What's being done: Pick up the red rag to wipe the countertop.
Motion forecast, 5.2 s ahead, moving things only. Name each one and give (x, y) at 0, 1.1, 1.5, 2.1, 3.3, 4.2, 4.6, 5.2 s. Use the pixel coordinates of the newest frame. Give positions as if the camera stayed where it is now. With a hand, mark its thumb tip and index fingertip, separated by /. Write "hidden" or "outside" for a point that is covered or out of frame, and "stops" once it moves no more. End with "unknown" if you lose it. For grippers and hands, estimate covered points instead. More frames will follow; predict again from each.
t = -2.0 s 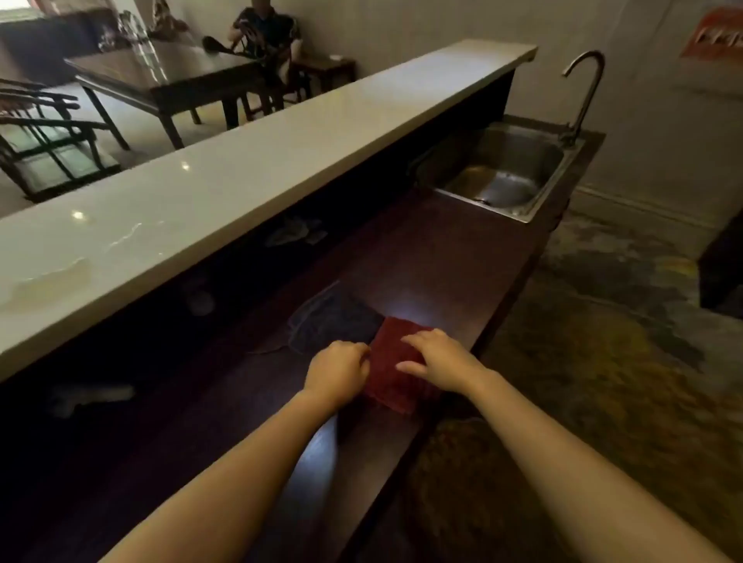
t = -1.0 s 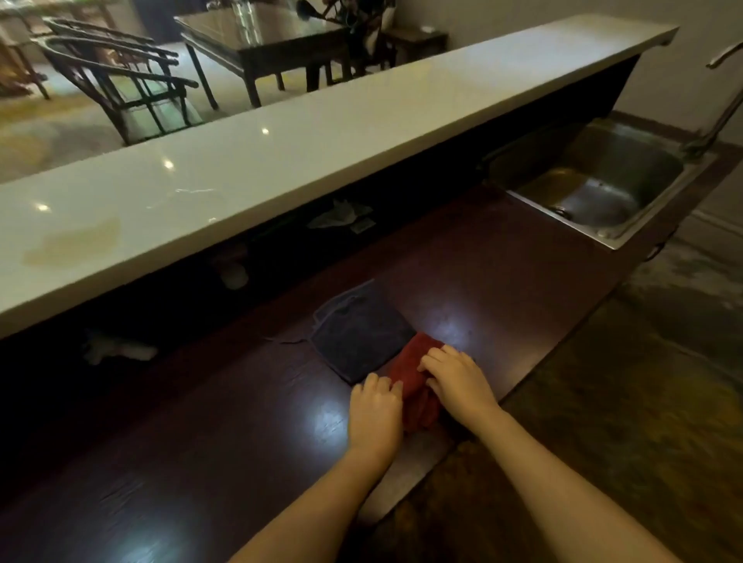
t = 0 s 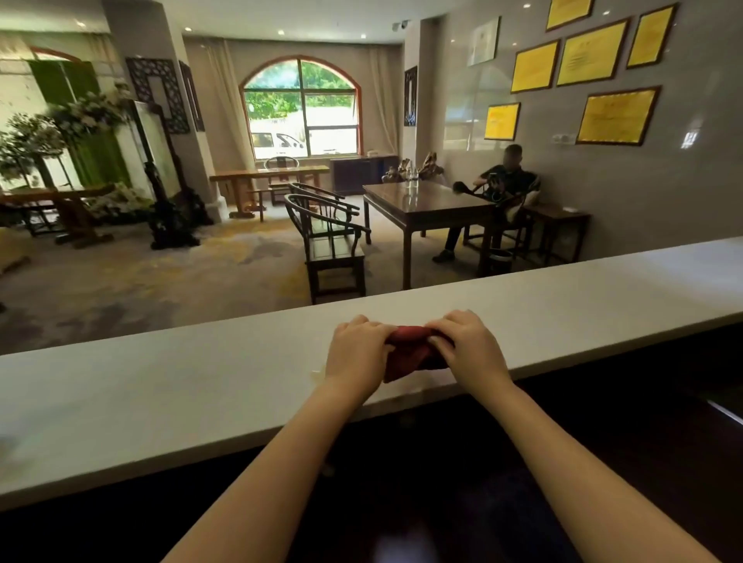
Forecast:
red rag: (411, 351) (392, 370) (354, 358) (382, 370) (344, 379) (448, 414) outside outside
left hand: (394, 334)/(405, 321) (263, 383)/(253, 360) (265, 381)/(253, 358) (265, 382)/(254, 359) (267, 380)/(254, 356) (433, 404)/(424, 394) outside outside
right hand: (431, 331)/(425, 322) (353, 391)/(345, 352) (306, 364)/(315, 329) (349, 384)/(334, 357) (354, 378)/(354, 348) (469, 410)/(462, 396) outside/(640, 551) outside

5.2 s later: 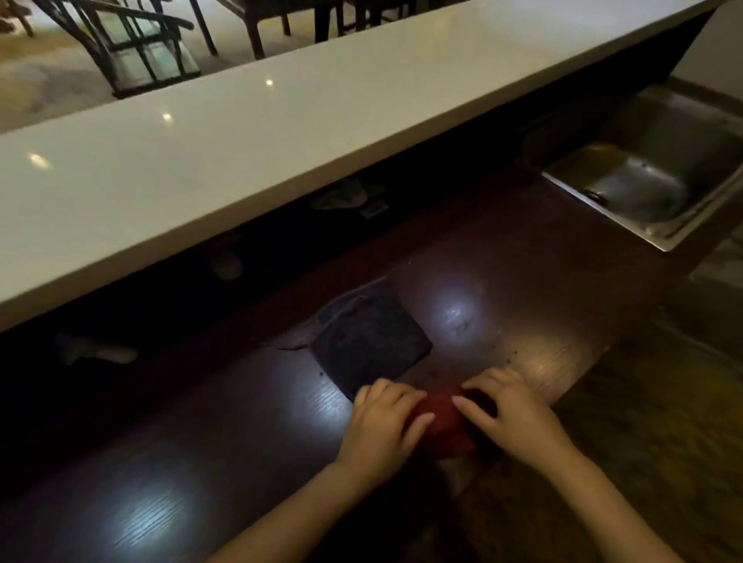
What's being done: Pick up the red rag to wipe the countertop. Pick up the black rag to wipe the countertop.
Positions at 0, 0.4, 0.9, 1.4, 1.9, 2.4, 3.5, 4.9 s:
black rag: (369, 340) (363, 333) (346, 337) (56, 147) (112, 176) (109, 170) outside outside
left hand: (434, 415)/(426, 395) (369, 346)/(352, 314) (360, 380)/(338, 369) (10, 92)/(52, 92) (122, 196)/(134, 182) (120, 205)/(103, 156) outside outside
right hand: (454, 401)/(459, 384) (382, 340)/(371, 307) (353, 323)/(345, 311) (69, 90)/(47, 80) (145, 170)/(141, 174) (124, 179)/(128, 141) outside outside

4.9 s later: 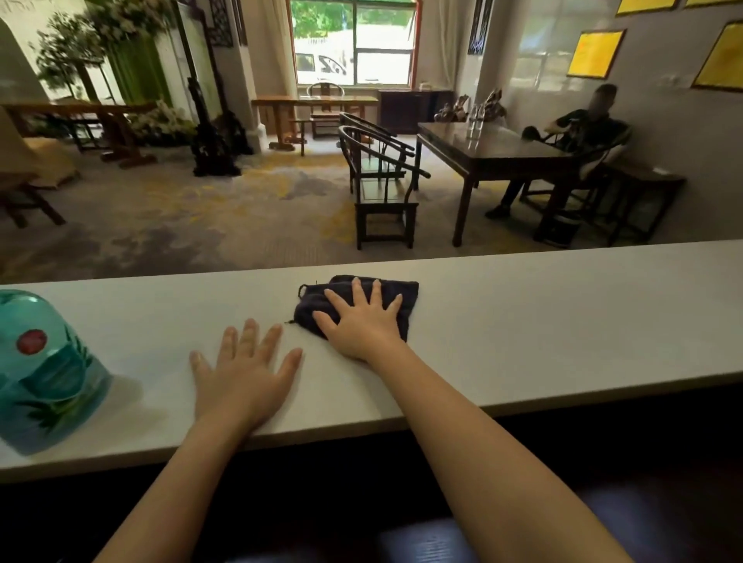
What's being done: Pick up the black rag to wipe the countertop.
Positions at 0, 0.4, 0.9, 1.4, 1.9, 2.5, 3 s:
black rag: (358, 308) (432, 312) (477, 345) (398, 326) (354, 339) (347, 364) (616, 436)
left hand: (295, 346)/(276, 317) (300, 349)/(275, 317) (301, 350)/(276, 319) (300, 349)/(275, 319) (277, 335)/(269, 309) (341, 392)/(339, 357) (616, 433)/(598, 408)
right hand: (315, 312)/(327, 288) (395, 314)/(399, 288) (446, 355)/(437, 322) (359, 333)/(358, 304) (315, 359)/(317, 322) (355, 380)/(353, 360) (631, 432)/(608, 410)

